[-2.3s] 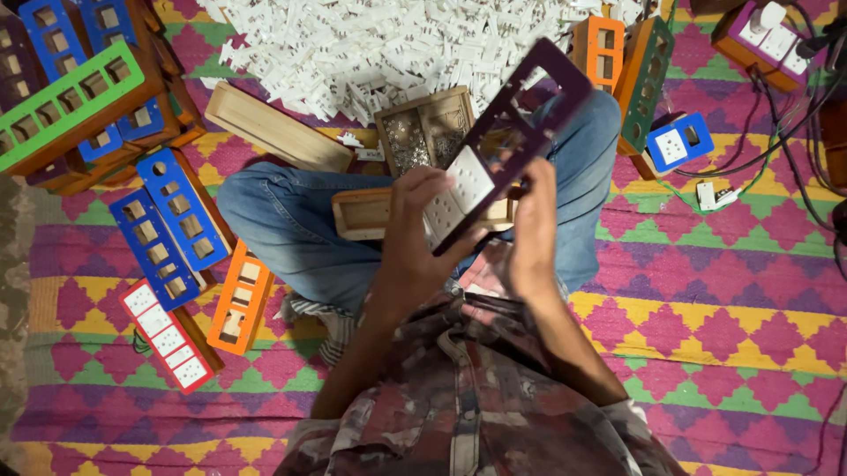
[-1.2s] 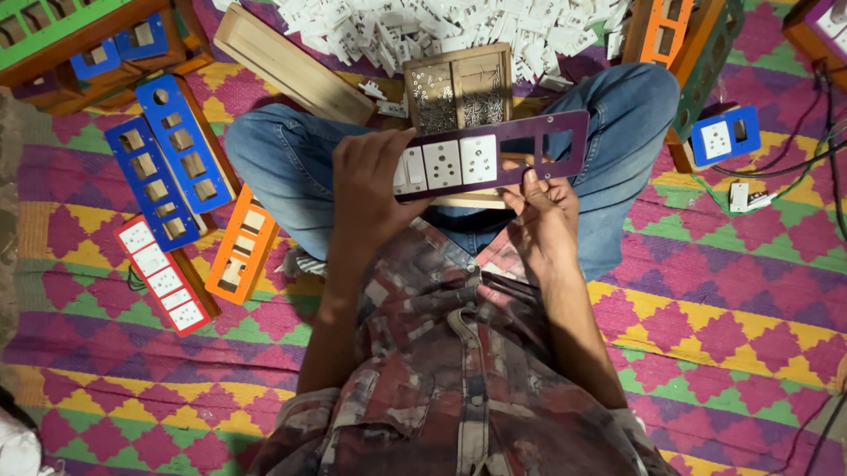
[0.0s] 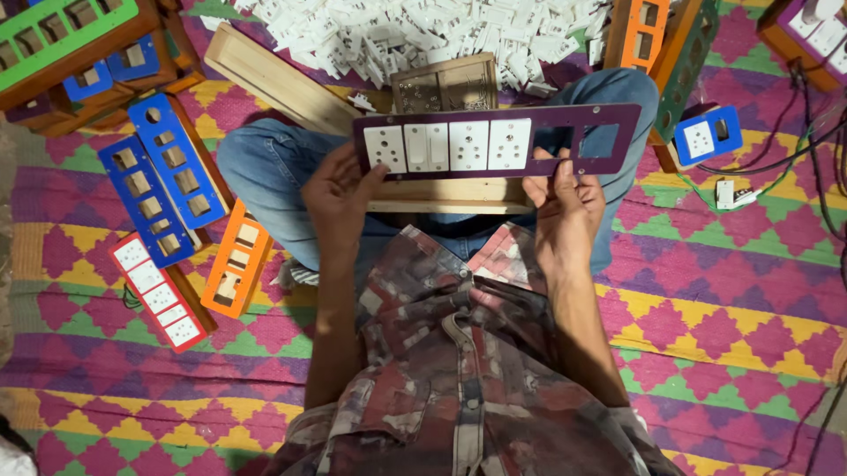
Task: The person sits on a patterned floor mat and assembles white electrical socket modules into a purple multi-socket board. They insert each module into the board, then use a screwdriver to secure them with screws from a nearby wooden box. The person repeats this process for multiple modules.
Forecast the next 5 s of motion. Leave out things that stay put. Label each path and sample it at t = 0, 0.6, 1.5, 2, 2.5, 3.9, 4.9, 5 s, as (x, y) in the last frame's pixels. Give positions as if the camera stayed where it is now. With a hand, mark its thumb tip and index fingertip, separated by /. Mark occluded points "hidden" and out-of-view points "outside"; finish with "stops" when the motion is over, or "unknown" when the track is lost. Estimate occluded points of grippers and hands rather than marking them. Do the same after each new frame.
purple socket faceplate: (492, 143) (480, 147) (480, 149) (483, 151) (483, 187) (474, 167) (437, 180) (439, 181)
left hand: (382, 171)/(365, 144) (361, 167)/(345, 145) (359, 170)/(340, 147) (364, 175)/(342, 150) (366, 183)/(350, 174) (356, 186)/(333, 169) (436, 209)/(419, 149) (439, 210)/(422, 151)
right hand: (567, 165)/(562, 154) (559, 170)/(544, 162) (564, 171)/(544, 169) (570, 172)/(551, 181) (566, 176)/(560, 163) (557, 180)/(537, 179) (509, 203)/(493, 214) (519, 203)/(502, 210)

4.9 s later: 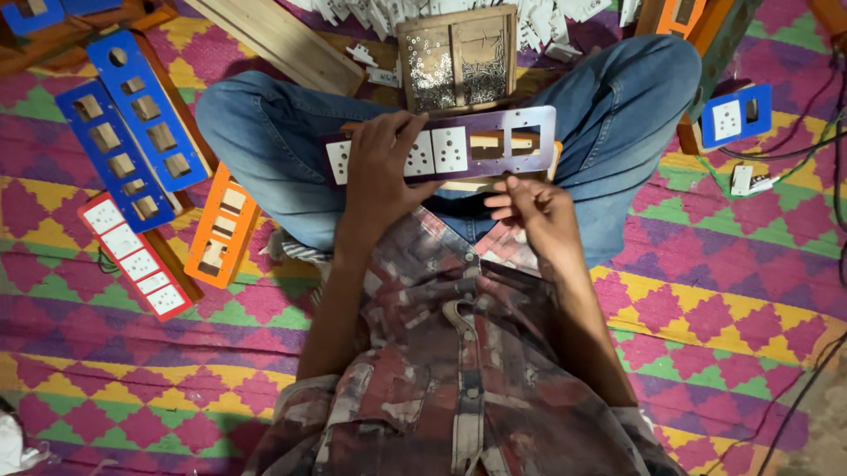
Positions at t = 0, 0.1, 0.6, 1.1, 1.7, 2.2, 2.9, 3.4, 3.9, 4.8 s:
purple socket faceplate: (439, 149) (442, 150) (446, 166) (446, 168) (412, 169) (404, 174) (385, 171) stops
narrow white switch module: hidden hidden hidden hidden hidden hidden hidden (430, 1) (425, 141) (481, 231)
left hand: (436, 182)/(423, 115) (440, 183)/(426, 116) (440, 197)/(441, 133) (442, 197)/(438, 133) (424, 196)/(395, 139) (435, 201)/(408, 136) (381, 216)/(331, 120) (261, 175)/(245, 148) (396, 160)/(392, 124) (484, 255)/(457, 239)
right hand: (515, 179)/(496, 189) (527, 180)/(507, 186) (564, 176)/(548, 179) (574, 175)/(558, 178) (543, 176)/(530, 180) (538, 91)/(532, 98) (434, 12)/outside (440, 15)/(439, 7) (440, 164)/(437, 137) (496, 213)/(490, 201)

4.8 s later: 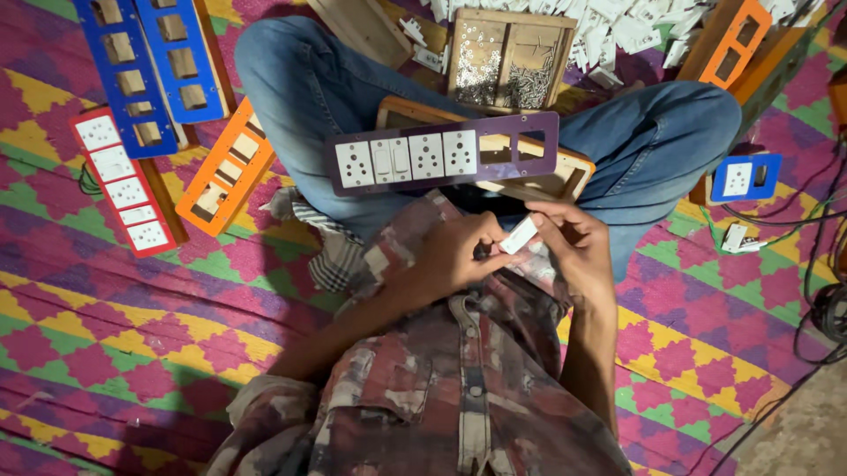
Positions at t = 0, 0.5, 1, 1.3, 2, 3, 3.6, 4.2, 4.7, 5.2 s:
purple socket faceplate: (443, 153) (443, 153) (440, 154) (447, 155) (456, 154) (455, 155) (463, 153) (460, 152) (456, 153) (455, 161)
narrow white switch module: (519, 235) (515, 228) (520, 222) (522, 226) hidden (533, 186) (501, 143) (499, 147) (495, 148) (496, 158)
left hand: (520, 259)/(497, 238) (511, 255)/(498, 235) (415, 191)/(395, 127) (414, 187)/(399, 129) (421, 197)/(412, 132) (444, 194)/(430, 111) (478, 186)/(481, 117) (475, 189)/(494, 140) (479, 184)/(496, 146) (479, 189)/(496, 153)
right hand: (536, 220)/(531, 207) (516, 236)/(519, 207) (522, 225)/(518, 200) (526, 229)/(512, 202) (442, 222)/(437, 155) (512, 198)/(552, 156) (489, 156)/(513, 140) (495, 166)/(518, 153) (496, 161)/(523, 140) (551, 75)/(548, 56)

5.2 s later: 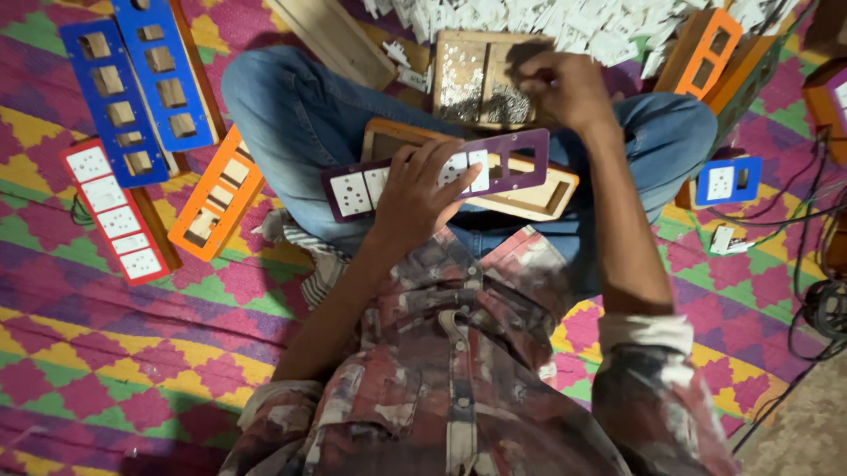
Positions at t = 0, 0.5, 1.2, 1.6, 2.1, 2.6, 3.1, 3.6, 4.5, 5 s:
purple socket faceplate: (438, 176) (440, 171) (444, 177) (439, 181) (435, 185) (438, 171) (423, 165) (423, 165) (422, 175) (423, 174)
narrow white switch module: (478, 171) (484, 161) (481, 175) (479, 176) (484, 175) (484, 162) (466, 152) (466, 152) (467, 167) (464, 166)
left hand: (463, 201)/(477, 166) (471, 194)/(484, 159) (465, 204)/(481, 170) (465, 206)/(479, 169) (480, 209)/(482, 166) (487, 208)/(495, 190) (472, 197)/(454, 192) (473, 210)/(466, 186) (469, 192)/(463, 146) (467, 191)/(460, 146)
right hand: (527, 86)/(523, 68) (511, 76)/(506, 73) (509, 81)/(511, 67) (523, 74)/(523, 63) (547, 154)/(562, 143) (497, 201)/(503, 193) (485, 210)/(484, 201) (483, 210)/(488, 203) (476, 153)/(485, 140) (472, 152)/(480, 139)

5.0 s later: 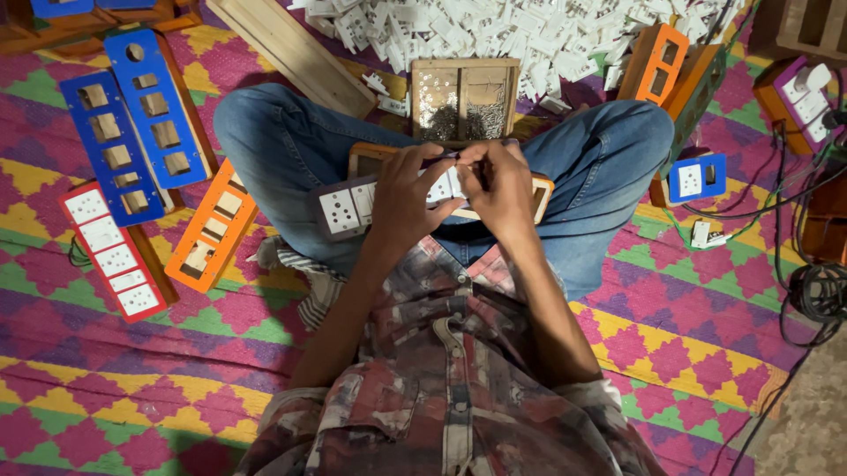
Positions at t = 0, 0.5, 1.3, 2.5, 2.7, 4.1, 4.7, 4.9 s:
purple socket faceplate: (417, 190) (418, 201) (425, 197) (424, 193) (422, 196) (451, 163) (435, 193) (414, 192)
narrow white switch module: (455, 181) (463, 185) (464, 185) (467, 181) (465, 182) (457, 140) (441, 168) (416, 166)
left hand: (459, 205)/(450, 163) (468, 217)/(456, 166) (459, 210)/(450, 164) (462, 207)/(454, 158) (461, 206)/(457, 156) (421, 167)/(450, 146) (414, 193)/(431, 162) (391, 187)/(418, 168)
right hand: (463, 168)/(469, 155) (460, 166)/(469, 152) (455, 168)/(461, 144) (459, 162)/(458, 145) (459, 154)/(459, 145) (494, 156)/(504, 138) (475, 171)/(484, 162) (463, 169)/(468, 166)

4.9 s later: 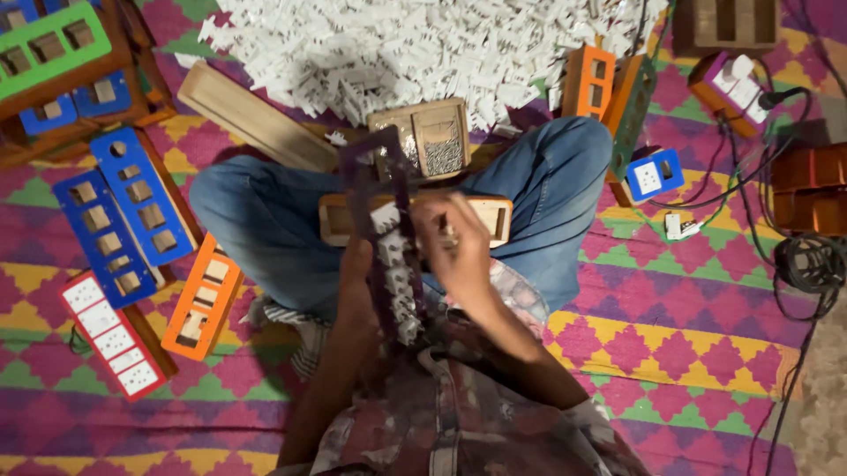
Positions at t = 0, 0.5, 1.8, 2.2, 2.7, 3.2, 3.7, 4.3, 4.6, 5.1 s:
purple socket faceplate: (388, 241) (321, 240) (337, 234) (352, 219) (381, 221) (382, 225) (390, 223) stops
narrow white switch module: (385, 217) (312, 213) (329, 212) (348, 198) (383, 203) (384, 206) (391, 209) stops
left hand: (364, 240)/(388, 219) (291, 235)/(331, 222) (308, 234)/(344, 209) (323, 227)/(354, 195) (370, 240)/(378, 199) (371, 245)/(379, 201) (375, 248)/(382, 203) (365, 242)/(385, 208) stops
right hand: (422, 214)/(426, 210) (416, 160)/(416, 149) (394, 148)/(397, 140) (402, 188)/(395, 188) (410, 199)/(408, 195) (410, 203)/(409, 195) (413, 203)/(420, 200) (414, 203)/(421, 200) (415, 206)/(419, 201) (409, 205)/(426, 203)

